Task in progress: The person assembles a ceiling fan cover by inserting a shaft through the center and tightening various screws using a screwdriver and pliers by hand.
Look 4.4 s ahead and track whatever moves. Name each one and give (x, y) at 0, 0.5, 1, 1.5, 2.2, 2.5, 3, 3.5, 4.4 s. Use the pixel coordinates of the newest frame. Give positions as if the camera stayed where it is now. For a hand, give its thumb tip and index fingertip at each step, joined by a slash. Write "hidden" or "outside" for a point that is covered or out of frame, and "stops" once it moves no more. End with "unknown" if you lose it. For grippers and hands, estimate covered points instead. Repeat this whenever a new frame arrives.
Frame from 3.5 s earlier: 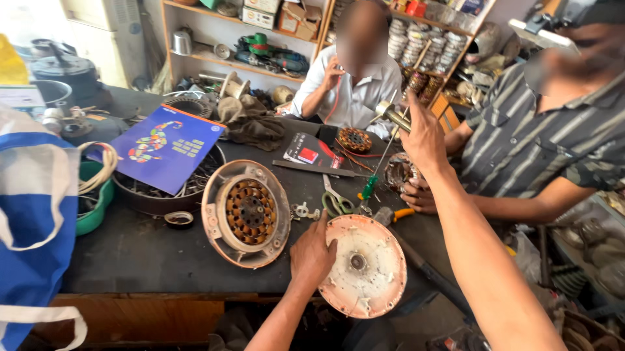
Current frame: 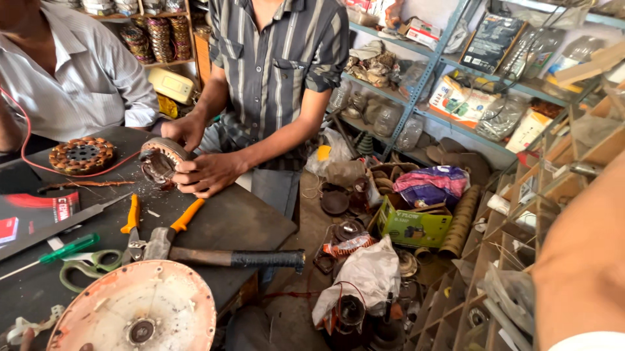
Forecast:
round pinkish-white fan cover: hidden (149, 320) (141, 325) (137, 325) outside outside (186, 272) (127, 257) (98, 277)

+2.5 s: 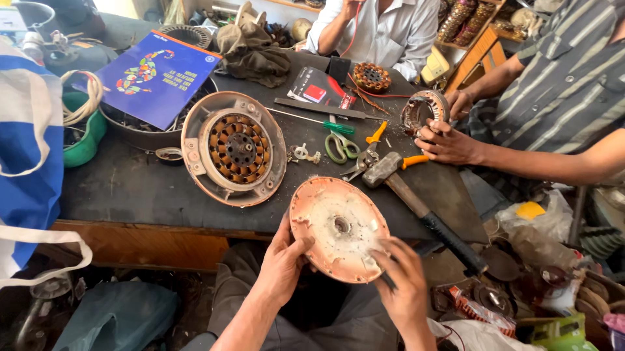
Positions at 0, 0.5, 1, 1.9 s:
round pinkish-white fan cover: (340, 228) (392, 189) (380, 148) (361, 146)
left hand: (309, 237)/(302, 206) (278, 244)/(293, 230) (233, 275)/(239, 267) (231, 332)/(219, 307)
right hand: (379, 274)/(380, 251) (420, 224)/(420, 213) (400, 181)/(399, 175) (388, 193)/(384, 168)

